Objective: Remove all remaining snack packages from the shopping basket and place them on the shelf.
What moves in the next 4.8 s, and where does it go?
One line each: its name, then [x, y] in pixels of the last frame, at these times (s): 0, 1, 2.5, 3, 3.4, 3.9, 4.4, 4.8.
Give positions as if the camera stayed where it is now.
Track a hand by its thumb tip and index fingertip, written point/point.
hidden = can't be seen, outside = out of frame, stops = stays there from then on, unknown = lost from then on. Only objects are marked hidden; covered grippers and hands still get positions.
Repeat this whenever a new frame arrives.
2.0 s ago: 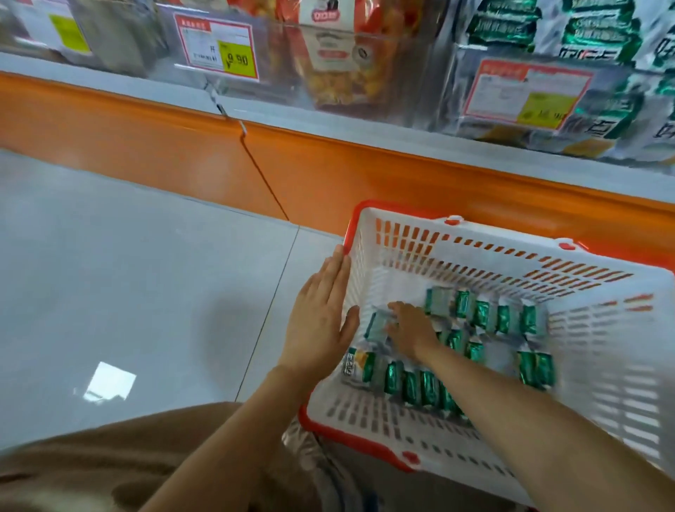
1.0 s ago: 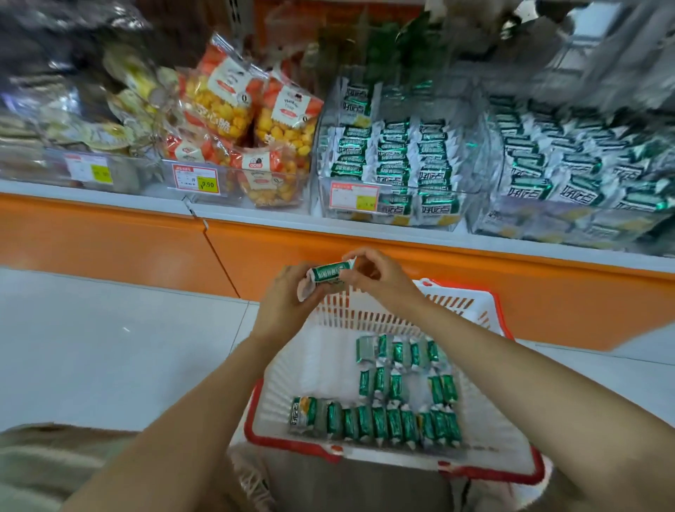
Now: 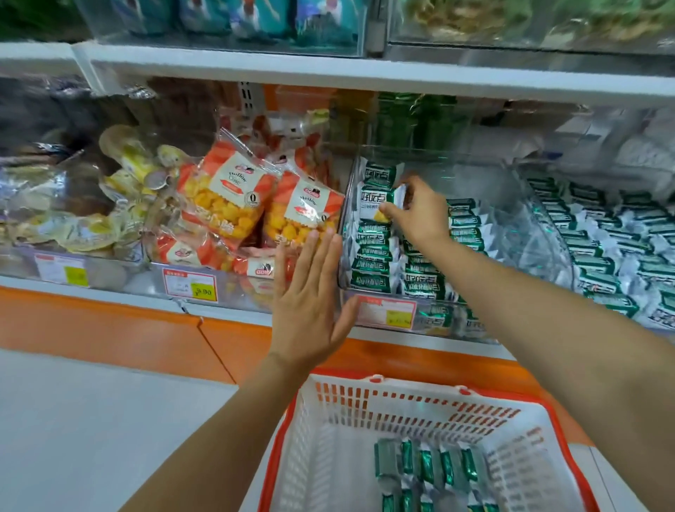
green and white snack packet: [378, 203] [376, 201] hidden [376, 188] stops
green and white snack packet: hidden hidden outside [334, 451] [359, 376] [392, 222] [374, 208] [372, 208]
left hand: [356, 286]/[333, 234] [361, 298]/[335, 240] [289, 507]/[284, 452] [314, 473]/[299, 440] [344, 389]/[341, 367] [345, 281]/[335, 235] stops
right hand: [378, 203]/[396, 188] [380, 205]/[403, 178] outside [348, 461]/[347, 435] [378, 409]/[381, 378] [405, 229]/[411, 210] [378, 210]/[387, 194] [380, 212]/[390, 191]

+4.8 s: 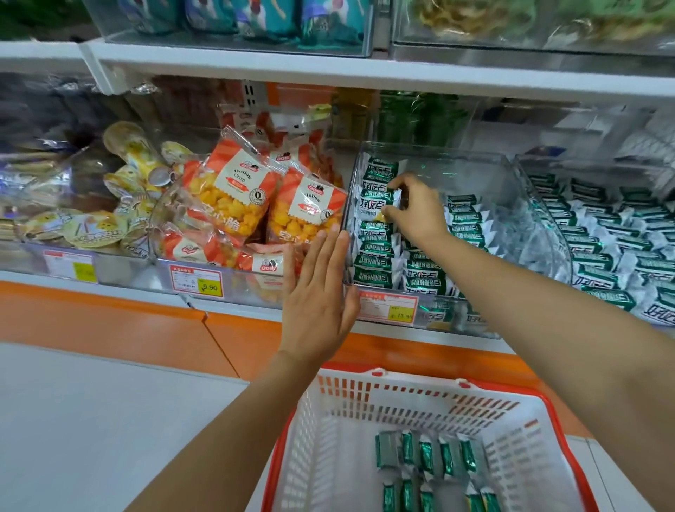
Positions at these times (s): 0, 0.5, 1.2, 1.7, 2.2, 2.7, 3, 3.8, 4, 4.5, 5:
green and white snack packet: outside outside outside outside [346, 450] [370, 416] [398, 307] [373, 211] [373, 210] [375, 204] [375, 204]
left hand: [351, 280]/[341, 232] [345, 323]/[331, 273] [292, 485]/[288, 433] [293, 483]/[287, 435] [311, 454]/[314, 444] [360, 425]/[344, 403] [358, 337]/[342, 291] [351, 285]/[337, 239] [352, 285]/[337, 240] [355, 305]/[342, 260] [314, 459]/[306, 418]
right hand: [382, 209]/[393, 188] [375, 242]/[371, 233] [346, 500]/[344, 496] outside [367, 452]/[365, 440] [382, 422]/[391, 383] [410, 314]/[418, 291] [381, 210]/[392, 193] [380, 213]/[392, 194] [391, 230]/[402, 196] [356, 427]/[352, 416]

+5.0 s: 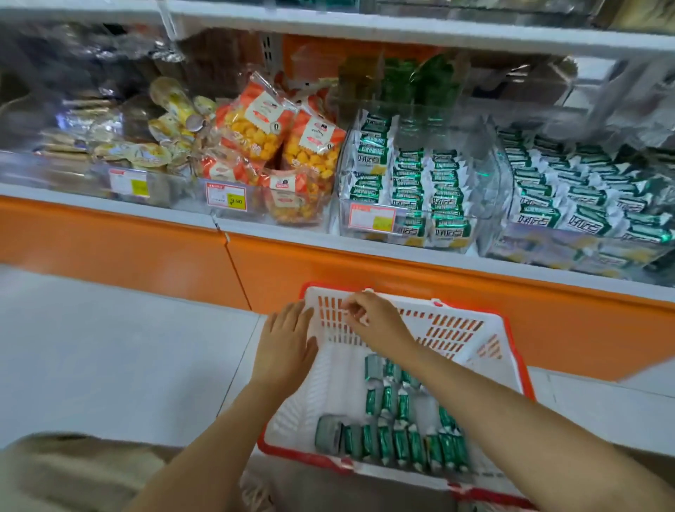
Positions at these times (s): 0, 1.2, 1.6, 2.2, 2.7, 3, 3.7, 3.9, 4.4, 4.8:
green and white snack packet: [329, 434] [328, 378] [354, 323] [379, 195] [369, 164] stops
left hand: [312, 337]/[307, 312] [293, 361]/[288, 332] [342, 311]/[340, 321] [349, 225]/[342, 188] [346, 212]/[337, 176] [347, 216]/[337, 176] [332, 272]/[330, 236] [320, 329]/[314, 297] [300, 359]/[290, 320] [299, 360]/[289, 323]
right hand: [345, 315]/[343, 308] [333, 385]/[332, 372] [376, 331]/[358, 313] [388, 196]/[392, 178] [373, 165]/[379, 151] [369, 167]/[376, 155] [360, 205]/[358, 200] [346, 294]/[343, 292] [349, 415]/[342, 409] [348, 426]/[350, 426]

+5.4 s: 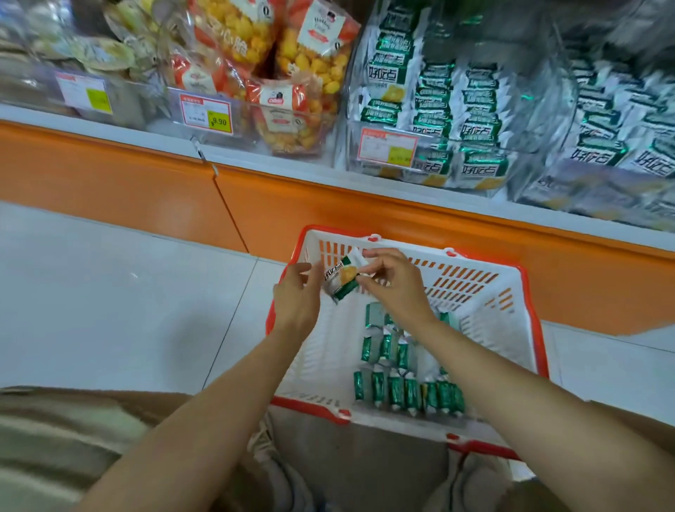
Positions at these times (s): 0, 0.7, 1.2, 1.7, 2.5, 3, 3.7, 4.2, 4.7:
green and white snack packet: [345, 276] [408, 129] [390, 78] [385, 83] [387, 70] stops
green and white snack packet: [367, 348] [367, 348] [367, 348] [367, 348] [367, 348] [367, 348] [358, 295] [378, 226] [405, 81]
left hand: [320, 262]/[314, 266] [375, 149]/[361, 113] [358, 145]/[341, 90] [359, 147]/[341, 92] [329, 270]/[324, 235] [305, 289]/[294, 250] [312, 285]/[312, 262] [371, 233]/[367, 233] [356, 144]/[342, 84]
right hand: [359, 276]/[362, 273] [408, 141]/[433, 120] [389, 81]/[412, 61] [385, 85]/[408, 60] [361, 264]/[362, 263] [369, 333]/[364, 327] [364, 293]/[371, 295] [390, 232]/[402, 203] [409, 93]/[425, 69]

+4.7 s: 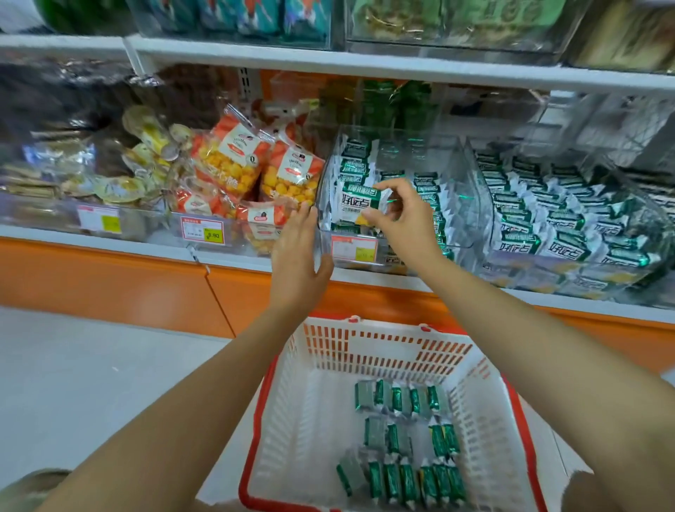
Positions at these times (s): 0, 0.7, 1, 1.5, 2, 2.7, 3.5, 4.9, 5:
green and white snack packet: [350, 476] [350, 476] [350, 476] [350, 476] [351, 473] [331, 409] [349, 285] [342, 206] [342, 206]
left hand: [327, 249]/[312, 206] [330, 254]/[314, 209] [331, 266]/[316, 218] [307, 368]/[306, 337] [289, 388]/[282, 349] [295, 379]/[296, 365] [341, 288]/[320, 260] [331, 300]/[333, 269] [343, 317]/[343, 289]
right hand: [365, 211]/[375, 194] [349, 211]/[369, 195] [357, 212]/[371, 186] [354, 359]/[354, 358] [346, 455]/[341, 446] [338, 408]/[344, 401] [354, 293]/[361, 271] [383, 251]/[381, 237] [395, 286]/[392, 273]

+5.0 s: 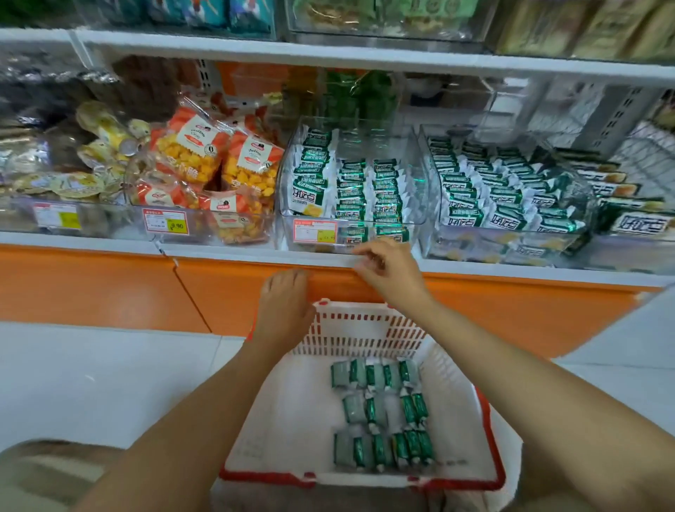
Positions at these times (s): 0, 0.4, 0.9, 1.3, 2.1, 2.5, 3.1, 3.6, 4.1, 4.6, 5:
green and white snack packet: [372, 410] [372, 410] [372, 411] [369, 388] [357, 280] [329, 200] [303, 193] [302, 204] stops
left hand: [311, 298]/[309, 272] [328, 328]/[324, 293] [320, 336]/[316, 300] [322, 336]/[317, 299] [349, 291]/[341, 270] [302, 244]/[278, 205] [296, 250]/[277, 204] [296, 252]/[277, 204] [301, 259]/[286, 213] [341, 322]/[336, 290] [333, 326]/[324, 291]
right hand: [356, 264]/[352, 253] [379, 352]/[379, 351] [369, 392]/[370, 391] [370, 372]/[375, 377] [359, 287]/[367, 265] [336, 205]/[344, 189] [305, 193]/[314, 177] [304, 211]/[317, 195] [326, 208]/[325, 190] [377, 329]/[374, 325] [382, 368]/[381, 369]

